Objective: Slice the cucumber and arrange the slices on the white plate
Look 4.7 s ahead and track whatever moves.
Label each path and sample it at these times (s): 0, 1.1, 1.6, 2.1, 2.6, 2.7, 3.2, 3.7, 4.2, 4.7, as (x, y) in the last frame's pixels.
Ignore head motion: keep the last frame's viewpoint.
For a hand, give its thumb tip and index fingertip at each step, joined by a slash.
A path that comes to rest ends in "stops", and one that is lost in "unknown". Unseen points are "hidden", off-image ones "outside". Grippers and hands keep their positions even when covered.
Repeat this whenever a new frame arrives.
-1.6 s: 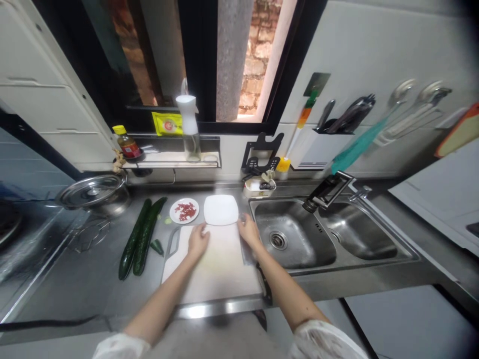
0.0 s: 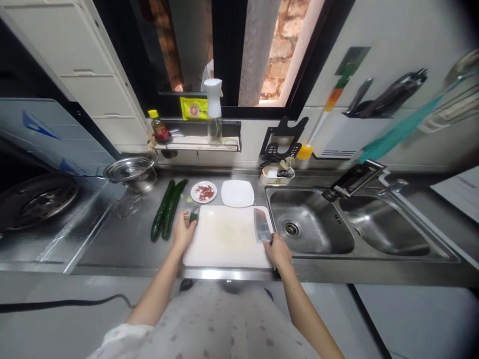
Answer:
black-handled cleaver: (263, 229) (259, 233) (231, 231) (227, 231) (225, 231) (225, 231) (222, 228) (225, 231) (225, 232) (222, 227)
short cucumber end piece: (192, 217) (221, 235) stops
left hand: (194, 221)/(188, 212) (220, 236)/(223, 232) stops
right hand: (267, 241)/(271, 237) (262, 243)/(263, 239) (241, 244)/(241, 244) (237, 245)/(236, 245) (237, 245)/(234, 245) (237, 245)/(234, 245) (234, 242)/(230, 240) (236, 244)/(232, 243) (235, 245)/(232, 244) (232, 239)/(229, 238)

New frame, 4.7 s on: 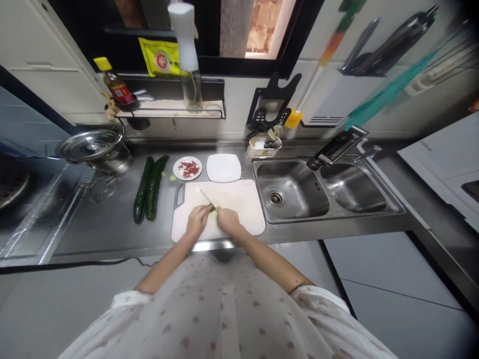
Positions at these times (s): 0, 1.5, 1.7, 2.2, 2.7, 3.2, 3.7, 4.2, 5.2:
black-handled cleaver: (210, 202) (213, 205) (211, 204) (214, 207) (212, 205) (209, 200) (217, 209) (209, 200) (221, 216)
right hand: (221, 213)/(217, 212) (223, 217)/(220, 217) (221, 215)/(218, 214) (226, 220)/(223, 219) (224, 217)/(221, 217) (220, 211)/(217, 210) (228, 220)/(225, 219) (220, 211)/(218, 210) (233, 229)/(230, 227)

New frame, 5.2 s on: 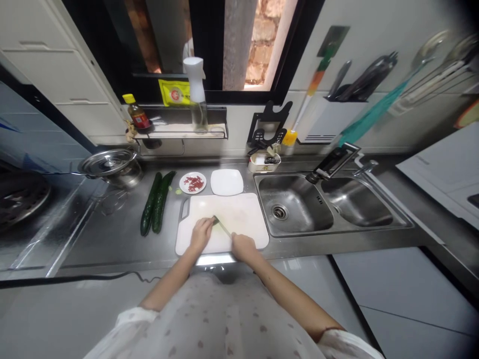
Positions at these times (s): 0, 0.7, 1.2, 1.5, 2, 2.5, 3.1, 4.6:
black-handled cleaver: (224, 228) (218, 218) (225, 222) (227, 224) (231, 225) (236, 223) (237, 223) (219, 212)
thin cucumber slice: (222, 227) (222, 227) (222, 227) (219, 218) (215, 211) (195, 203) stops
left hand: (211, 224)/(216, 219) (211, 223)/(215, 219) (197, 213)/(197, 208) (217, 217)/(215, 212) (214, 212)/(212, 213) (194, 202)/(193, 202) (192, 200)/(193, 198) (211, 222)/(214, 218)
right hand: (236, 242)/(233, 240) (228, 228)/(226, 227) (239, 227)/(235, 222) (239, 226)/(234, 218) (245, 228)/(241, 220) (251, 232)/(248, 221) (252, 231)/(248, 221) (227, 221)/(229, 224)

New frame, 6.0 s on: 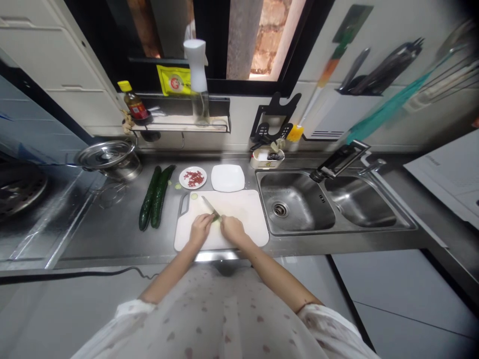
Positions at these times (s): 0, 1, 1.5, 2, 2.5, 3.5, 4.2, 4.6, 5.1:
black-handled cleaver: (213, 209) (214, 212) (216, 214) (212, 212) (215, 214) (214, 213) (212, 211) (218, 218) (213, 212)
right hand: (224, 221)/(223, 221) (227, 225)/(224, 226) (229, 229)/(226, 229) (224, 224)/(221, 225) (227, 227)/(224, 228) (226, 226)/(223, 226) (225, 225)/(222, 225) (231, 233)/(228, 233) (224, 226)/(221, 226)

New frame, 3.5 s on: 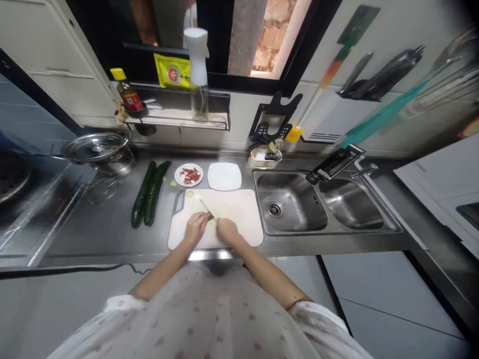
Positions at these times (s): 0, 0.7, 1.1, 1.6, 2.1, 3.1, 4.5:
black-handled cleaver: (209, 211) (207, 210) (213, 217) (208, 210) (211, 215) (209, 212) (225, 218)
right hand: (221, 224)/(218, 225) (220, 224)/(217, 224) (226, 232)/(222, 232) (219, 225)/(216, 224) (223, 230)/(220, 229) (220, 226)/(217, 226) (239, 233)/(237, 232)

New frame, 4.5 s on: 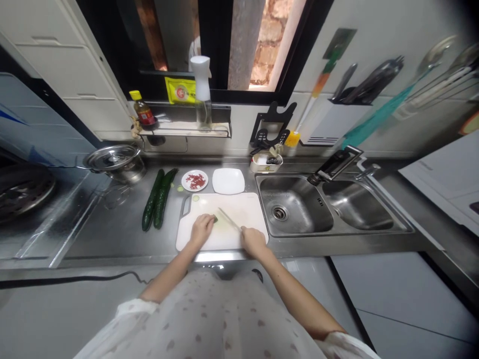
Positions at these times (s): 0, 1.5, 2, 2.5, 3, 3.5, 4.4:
black-handled cleaver: (231, 220) (236, 225) (235, 221) (237, 221) (237, 221) (234, 211) (219, 214)
thin cucumber slice: hidden (225, 215) (200, 201) stops
left hand: (212, 220)/(216, 218) (225, 215)/(222, 216) (199, 202)/(197, 201) (195, 199)/(197, 196) (196, 199)/(199, 198) (203, 213)/(203, 210) (213, 221)/(216, 218)
right hand: (245, 234)/(242, 234) (242, 232)/(242, 222) (248, 232)/(248, 222) (250, 232)/(249, 223) (249, 231)/(249, 221) (243, 223)/(241, 224) (227, 224)/(228, 227)

